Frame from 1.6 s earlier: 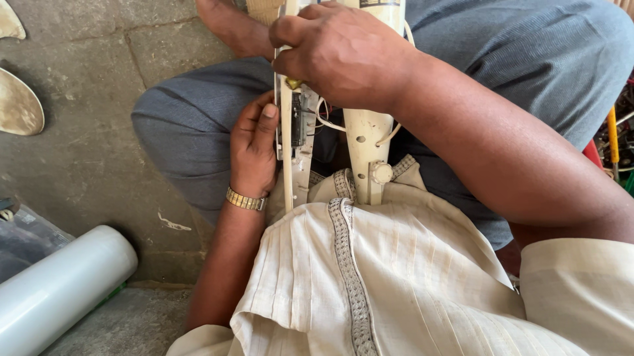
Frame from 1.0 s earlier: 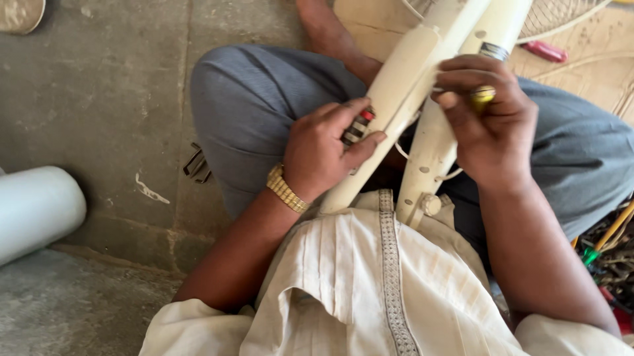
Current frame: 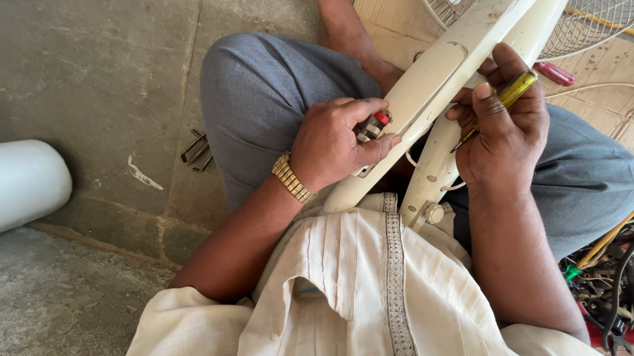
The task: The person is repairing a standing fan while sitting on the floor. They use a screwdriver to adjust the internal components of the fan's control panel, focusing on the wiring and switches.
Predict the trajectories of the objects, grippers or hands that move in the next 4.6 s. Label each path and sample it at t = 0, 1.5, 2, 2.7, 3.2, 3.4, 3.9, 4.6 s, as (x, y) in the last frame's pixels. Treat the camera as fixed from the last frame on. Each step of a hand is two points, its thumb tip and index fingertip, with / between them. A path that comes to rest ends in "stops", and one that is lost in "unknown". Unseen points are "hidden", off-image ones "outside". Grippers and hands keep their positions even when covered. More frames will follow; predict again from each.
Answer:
yellow tester screwdriver: (501, 103) (499, 94) (516, 97) (419, 154) (411, 161) (411, 161) (414, 155) (412, 153)
cream fan control panel cover with push buttons: (418, 96) (420, 96) (416, 85) (420, 83) (418, 86) (420, 83) (419, 77) (411, 83)
left hand: (397, 139)/(386, 109) (398, 138)/(381, 124) (371, 169)/(386, 114) (375, 164)/(379, 111) (383, 170)/(382, 110) (385, 168)/(382, 109) (389, 160)/(379, 108) (393, 157)/(366, 112)
right hand: (485, 87)/(499, 56) (480, 82)/(493, 46) (505, 86)/(504, 69) (390, 163)/(446, 84) (386, 160)/(431, 96) (392, 159)/(430, 97) (391, 155)/(428, 91) (393, 152)/(428, 91)

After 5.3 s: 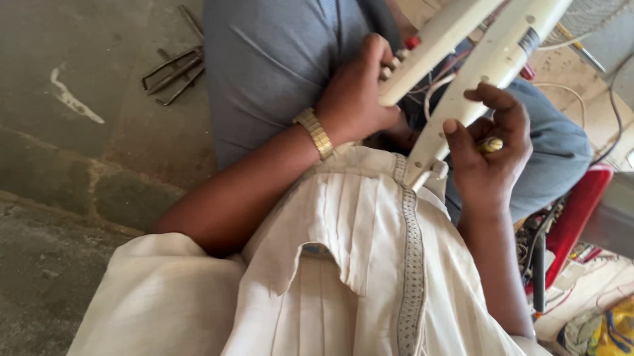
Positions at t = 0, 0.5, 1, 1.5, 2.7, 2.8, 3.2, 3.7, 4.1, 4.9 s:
yellow tester screwdriver: (489, 145) (570, 215) (548, 208) (550, 207) (564, 162) (553, 141) (497, 63) (481, 57) (473, 56) (465, 44)
cream fan control panel cover with push buttons: (441, 35) (433, 39) (429, 44) (432, 41) (432, 33) (432, 35) (433, 36) (433, 39) (438, 30) (436, 35)
left hand: (396, 106)/(386, 58) (398, 105)/(393, 50) (399, 99)/(388, 48) (399, 99)/(379, 56) (396, 102)/(401, 33) (396, 103)/(406, 33) (396, 106)/(402, 35) (395, 107)/(410, 34) (392, 103)/(399, 36) (380, 102)/(385, 54)
right hand: (447, 122)/(486, 93) (556, 190)/(557, 186) (569, 189)/(561, 181) (571, 189)/(560, 180) (594, 154)/(569, 151) (596, 134)/(565, 132) (519, 57)/(520, 54) (500, 50)/(496, 49) (493, 51)/(487, 50) (491, 39)/(472, 30)

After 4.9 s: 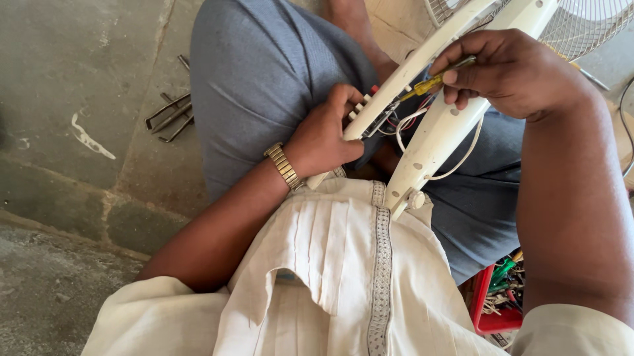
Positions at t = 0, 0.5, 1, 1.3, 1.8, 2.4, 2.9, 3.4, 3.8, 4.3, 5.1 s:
yellow tester screwdriver: (429, 84) (425, 78) (420, 78) (424, 74) (424, 68) (417, 78) (411, 86) (413, 88) (467, 78) (523, 43) (397, 42)
cream fan control panel cover with push buttons: (401, 79) (405, 68) (412, 58) (412, 57) (406, 67) (392, 78) (391, 85) (388, 87) (406, 76) (399, 77) (389, 73)
left hand: (360, 141)/(358, 99) (346, 130)/(360, 93) (370, 126)/(391, 89) (384, 101)/(381, 86) (383, 101)/(381, 98) (376, 109)/(375, 104) (375, 109)/(378, 103) (369, 116)/(383, 95) (372, 143)/(371, 72) (343, 118)/(349, 103) (344, 103)/(345, 88)
right hand: (452, 79)/(434, 71) (438, 82)/(425, 75) (432, 82)/(420, 70) (437, 78)/(423, 66) (430, 68)/(422, 64) (419, 73)/(423, 73) (417, 78)/(412, 77) (418, 80)/(411, 79) (475, 84)/(465, 67) (521, 47)/(541, 45) (400, 84)/(391, 55)

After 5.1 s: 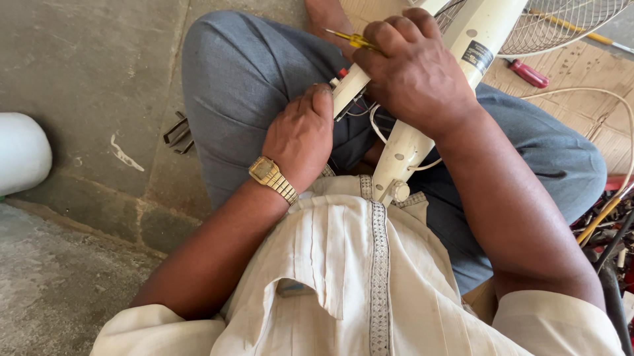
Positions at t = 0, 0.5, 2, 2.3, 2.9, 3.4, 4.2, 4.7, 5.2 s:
yellow tester screwdriver: (361, 43) (357, 51) hidden hidden (517, 134) (506, 129) (439, 80) (385, 71) (383, 72)
cream fan control panel cover with push buttons: (361, 73) (357, 86) (344, 96) (340, 95) (332, 103) (335, 98) (346, 87) (343, 92) (342, 92)
left hand: (323, 109)/(322, 94) (329, 131)/(334, 81) (338, 138)/(318, 98) (335, 130)/(320, 97) (334, 134)/(311, 105) (334, 133)/(308, 100) (339, 130)/(329, 88) (337, 134)/(329, 82) (337, 134)/(329, 82)
right hand: (374, 82)/(356, 56) (371, 83)/(365, 66) unknown

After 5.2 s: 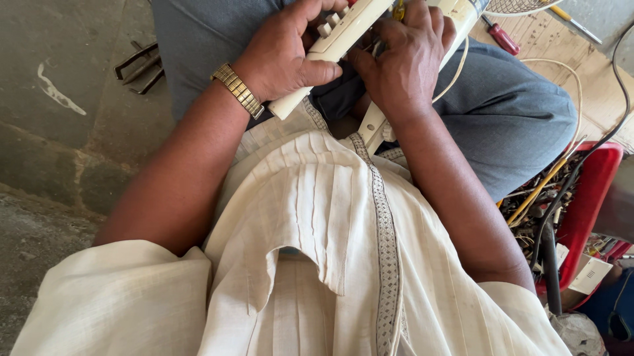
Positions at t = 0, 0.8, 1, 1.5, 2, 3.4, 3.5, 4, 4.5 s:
yellow tester screwdriver: (399, 12) (400, 11) (400, 13) (399, 13) (399, 14) (513, 92) (514, 101) (490, 85) (486, 87)
cream fan control panel cover with push buttons: (355, 22) (358, 14) (360, 15) (359, 18) (358, 21) (358, 19) (357, 20) (368, 16) (368, 17)
left hand: (338, 72)/(343, 5) (340, 70)/(328, 12) (338, 71)/(321, 20) (339, 70)/(327, 3) (336, 75)/(342, 7) (343, 76)/(335, 10) (344, 75)/(337, 9) (345, 74)/(326, 14) (343, 73)/(324, 29)
right hand: (359, 56)/(372, 29) (347, 65)/(376, 28) (347, 64)/(377, 27) (348, 66)/(376, 26) (346, 66)/(373, 28) (469, 88)/(489, 68) (475, 95)/(491, 76) (448, 89)/(460, 74) (445, 93)/(461, 74)

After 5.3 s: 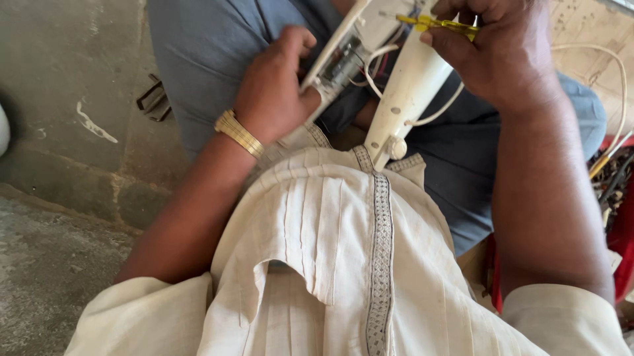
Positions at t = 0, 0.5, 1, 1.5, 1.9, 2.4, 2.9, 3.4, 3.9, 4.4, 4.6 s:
yellow tester screwdriver: (434, 23) (418, 5) (398, 7) (395, 2) (407, 2) (408, 5) (404, 11) (393, 19) hidden hidden hidden
cream fan control panel cover with push buttons: (352, 35) outside outside outside outside outside (377, 39) (375, 16) (380, 1) outside outside
left hand: (314, 86)/(307, 42) (342, 88)/(334, 19) (343, 38)/(348, 7) (359, 46)/(373, 2) (373, 28)/(366, 21) (368, 35)/(365, 31) (361, 56)/(363, 31) (362, 42)/(363, 37) (364, 42)/(364, 35) (376, 31)/(368, 25) (374, 32)/(370, 20)
right hand: (432, 35)/(445, 24) (431, 16)/outside (415, 9)/outside (412, 10)/outside (419, 12)/outside (417, 5)/outside outside (402, 7)/(396, 13) (410, 12)/(405, 13) (403, 17)/(398, 17) (406, 13)/(399, 13)

